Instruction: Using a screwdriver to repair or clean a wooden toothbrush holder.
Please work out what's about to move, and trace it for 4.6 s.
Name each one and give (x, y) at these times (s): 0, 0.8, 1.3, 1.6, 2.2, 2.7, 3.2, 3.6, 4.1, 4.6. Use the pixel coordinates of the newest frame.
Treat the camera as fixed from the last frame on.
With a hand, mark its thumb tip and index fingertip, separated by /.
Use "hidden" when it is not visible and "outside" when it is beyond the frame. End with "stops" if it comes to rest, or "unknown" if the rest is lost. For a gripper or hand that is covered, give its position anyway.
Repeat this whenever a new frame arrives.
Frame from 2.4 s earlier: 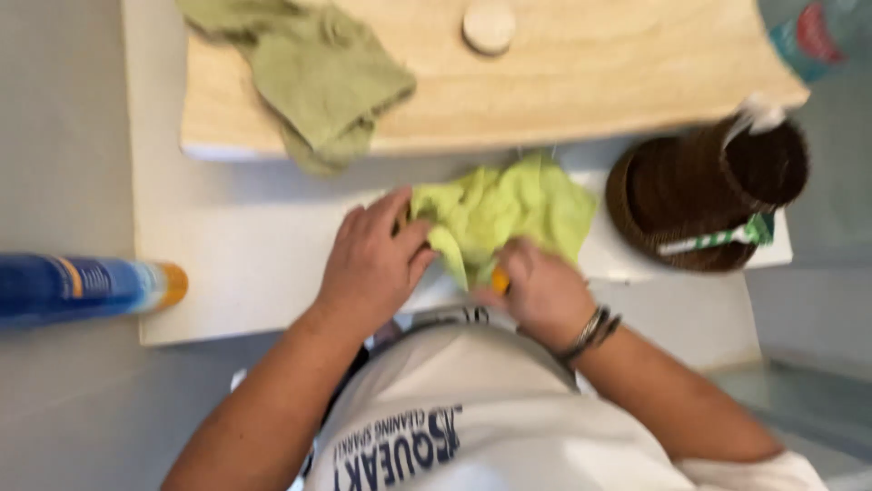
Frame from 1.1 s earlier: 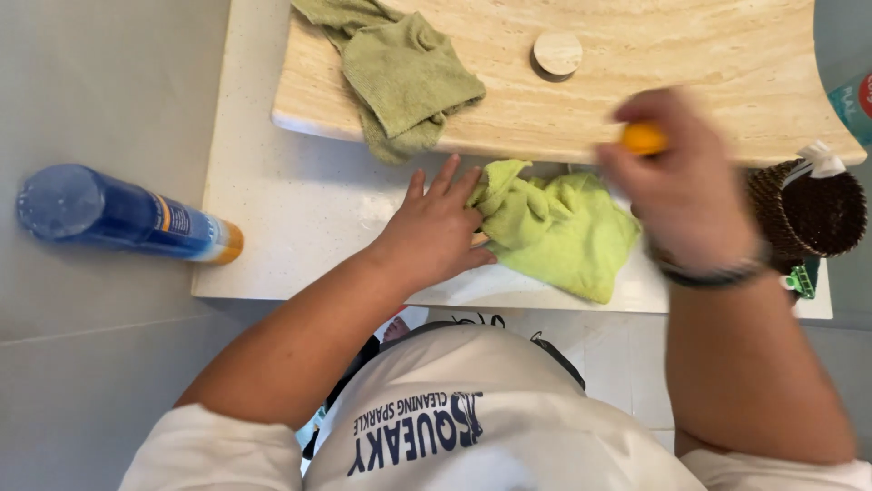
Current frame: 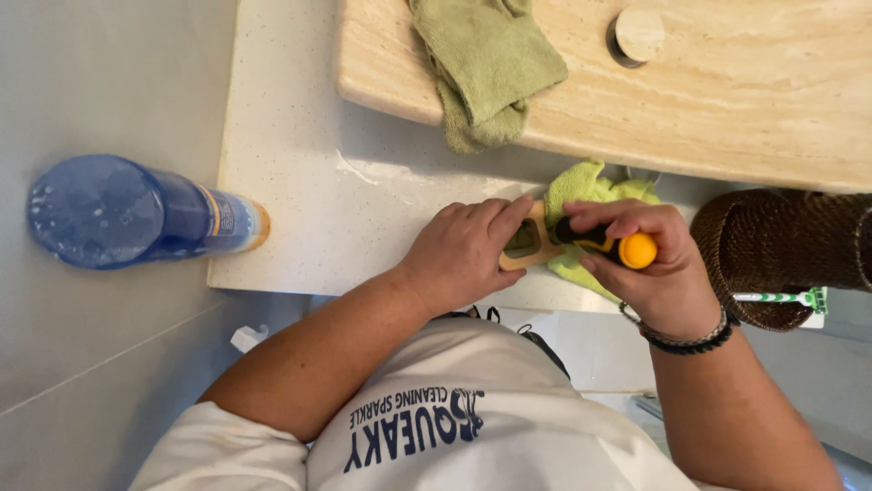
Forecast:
black and yellow screwdriver: (583, 235) (601, 246) (597, 224) (589, 227) (594, 218) (603, 218) (615, 219) (570, 216) (562, 239) (552, 227)
lime green cloth: (589, 207) (602, 197) (596, 196) (616, 197) (602, 191) (609, 194) (624, 207) stops
white toothbrush holder with wooden top: (534, 236) (542, 238) (545, 239) (539, 240) (543, 238) (544, 240) (543, 242) (537, 236) (532, 238) (518, 255)
left hand: (518, 278)/(526, 194) (520, 275)/(515, 205) (518, 287)/(522, 206) (511, 285)/(516, 208) (523, 280)/(520, 206) (521, 286)/(518, 208) (515, 279)/(519, 207) (522, 274)/(523, 203) (524, 270)/(519, 208) (519, 277)/(517, 209)
right hand: (586, 254)/(624, 228) (576, 261)/(595, 236) (652, 222)/(670, 205) (598, 258)/(634, 220) (631, 230)/(663, 205) (630, 241)/(650, 196) (649, 252)/(676, 211) (567, 249)/(601, 210) (559, 263)/(597, 226) (542, 248)/(568, 211)

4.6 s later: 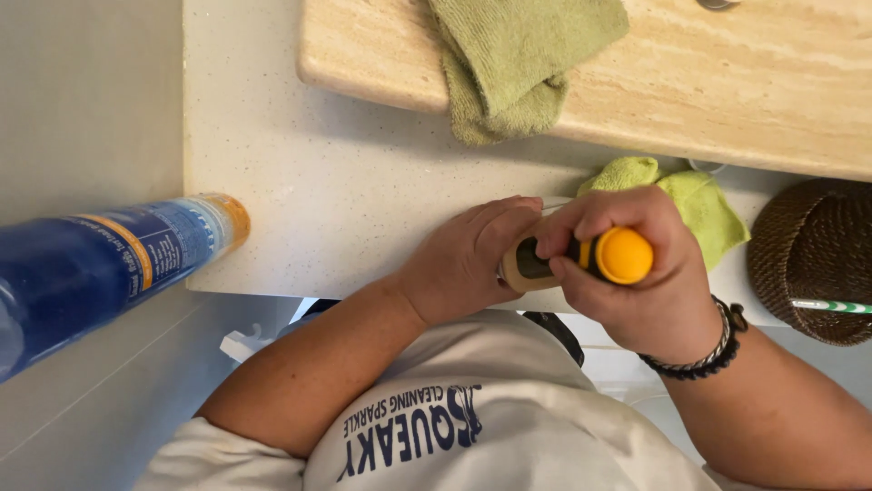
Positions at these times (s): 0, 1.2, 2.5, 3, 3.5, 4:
black and yellow screwdriver: (572, 252) (551, 292) (577, 288) (524, 305) (571, 262) (525, 301)
white toothbrush holder with wooden top: (529, 259) (555, 219) (544, 232) (550, 214) (526, 248) (540, 217)
left hand: (528, 278)/(531, 210) (530, 276)/(527, 216) (519, 272)/(540, 208) (519, 258)/(540, 214) (509, 280)/(536, 218) (510, 260)/(530, 217)
right hand: (557, 273)/(595, 238) (525, 293)/(542, 265) (556, 306)/(597, 282) (524, 314)/(514, 286) (555, 295)/(599, 260) (520, 318)/(515, 289)

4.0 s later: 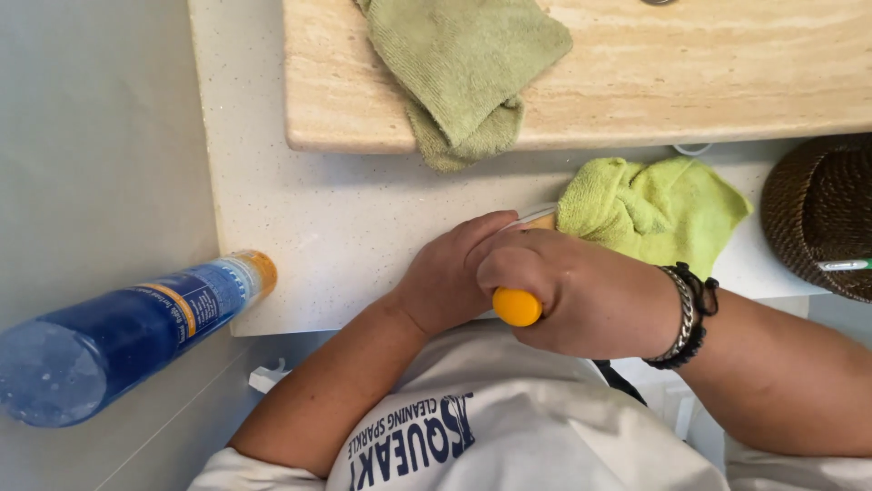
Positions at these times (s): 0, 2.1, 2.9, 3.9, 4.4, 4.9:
black and yellow screwdriver: (515, 303) outside (789, 285) (727, 235) (831, 306) hidden
lime green cloth: (651, 211) (740, 218) (680, 214) (627, 184) (724, 257) (709, 285)
white toothbrush holder with wooden top: (534, 225) (536, 246) (559, 245) (537, 213) (536, 226) (534, 239)
left hand: (514, 270)/(521, 227) (526, 280)/(538, 276) (520, 283)/(560, 268) (534, 273)/(557, 217) (825, 256)/outside (821, 222)/(850, 251)
right hand: (516, 320)/(501, 292) (848, 227)/outside (742, 267)/(776, 268) (706, 237)/(728, 223) (819, 277)/(857, 245) unknown

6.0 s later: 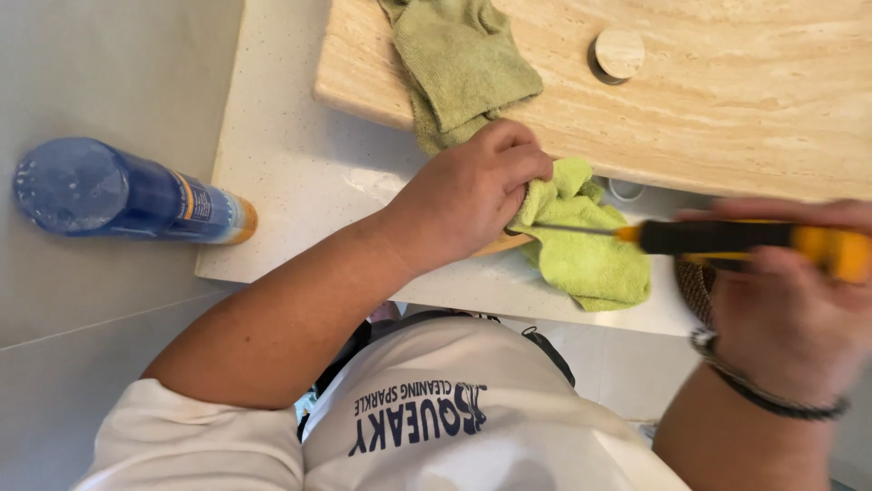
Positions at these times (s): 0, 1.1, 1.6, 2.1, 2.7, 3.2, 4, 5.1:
black and yellow screwdriver: (681, 237) (574, 214) (556, 210) (537, 203) (531, 190) (542, 207) (537, 209) (534, 206)
lime green cloth: (579, 239) (566, 245) (563, 235) (544, 207) (540, 191) stops
white toothbrush holder with wooden top: (504, 243) (504, 243) (506, 218) (498, 218) (496, 211) (497, 207) (500, 207) (502, 217)
left hand: (525, 196)/(537, 183) (496, 273)/(478, 159) (482, 265)/(476, 190) (491, 263)/(473, 189) (479, 240)/(473, 187) (477, 228)/(470, 183) (477, 231)/(472, 186) (491, 259)/(479, 186)
right hand: (741, 249)/(780, 223) (594, 218)/(632, 186) (572, 215)/(593, 182) (543, 213)/(567, 174) (536, 199)/(556, 164) (541, 227)/(556, 192) (541, 228)/(547, 182) (548, 227)/(552, 175)

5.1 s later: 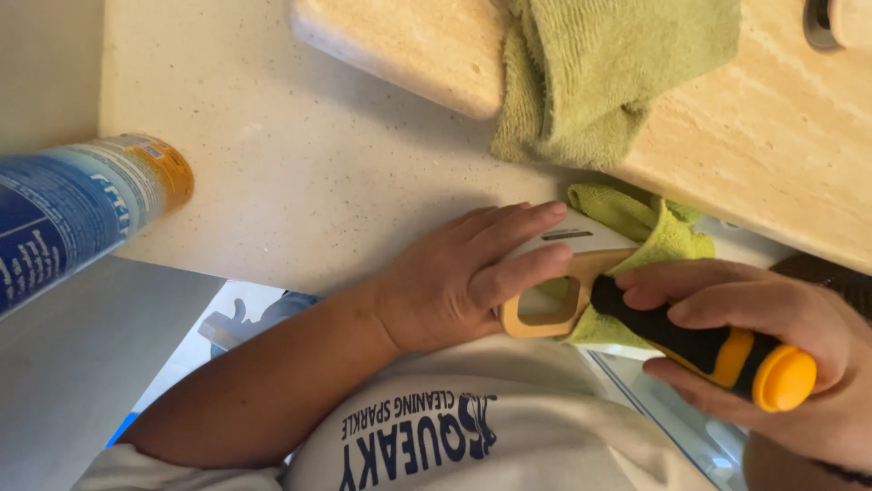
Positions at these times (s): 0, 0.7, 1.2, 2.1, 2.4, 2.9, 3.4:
black and yellow screwdriver: (647, 316) (637, 325) (637, 347) (871, 370) (653, 310) (743, 324) (822, 336)
lime green cloth: (647, 248) (618, 276) (620, 321) (633, 313) (630, 311) (712, 293) (780, 278)
white toothbrush holder with wooden top: (570, 276) (576, 255) (567, 243) (574, 234) (541, 215) (536, 230) (520, 233)
left hand: (533, 327)/(561, 252) (541, 315)/(550, 246) (517, 308)/(544, 247) (522, 305)/(552, 249) (519, 291)/(551, 237) (538, 308)/(573, 296) (538, 299)/(571, 310)
right hand: (657, 357)/(708, 290) (622, 369)/(678, 350) (624, 376)/(703, 371) outside (640, 326)/(677, 261) unknown

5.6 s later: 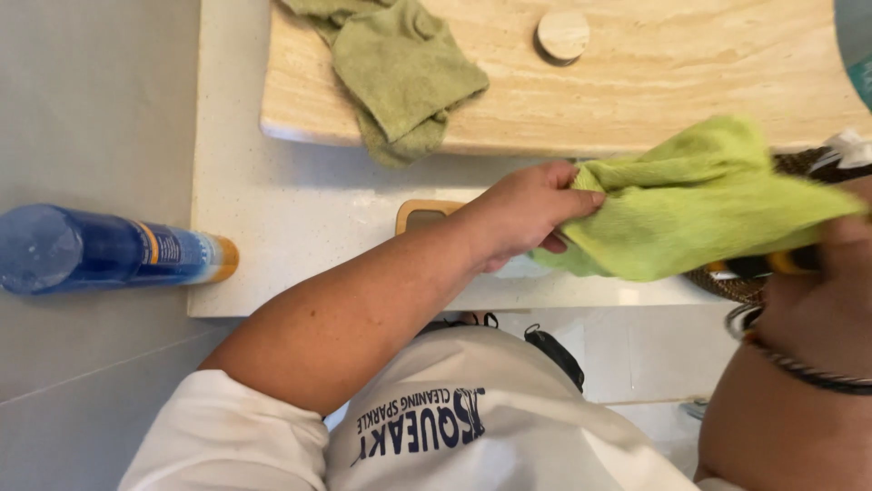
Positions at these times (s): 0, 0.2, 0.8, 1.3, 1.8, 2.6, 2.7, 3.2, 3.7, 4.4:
black and yellow screwdriver: hidden (684, 300) (850, 258) (849, 162) (787, 262) (793, 284) (798, 284) (625, 348) (698, 329) (771, 310)
lime green cloth: (681, 205) (609, 191) (656, 237) (669, 281) (704, 276) (641, 228) (657, 245) (556, 284) (616, 276) (587, 273)
white toothbrush holder with wooden top: (436, 218) (436, 218) (436, 218) (436, 218) (436, 218) (436, 218) (436, 218) (436, 218) (436, 218) (481, 260)
left hand: (600, 197)/(589, 201) (582, 117)/(592, 104) (785, 123)/(787, 113) outside (839, 185)/outside (524, 47)/(512, 53) (532, 91)/(520, 93) (553, 153)/(556, 149) (634, 191)/(632, 163) (432, 299)/(426, 212)

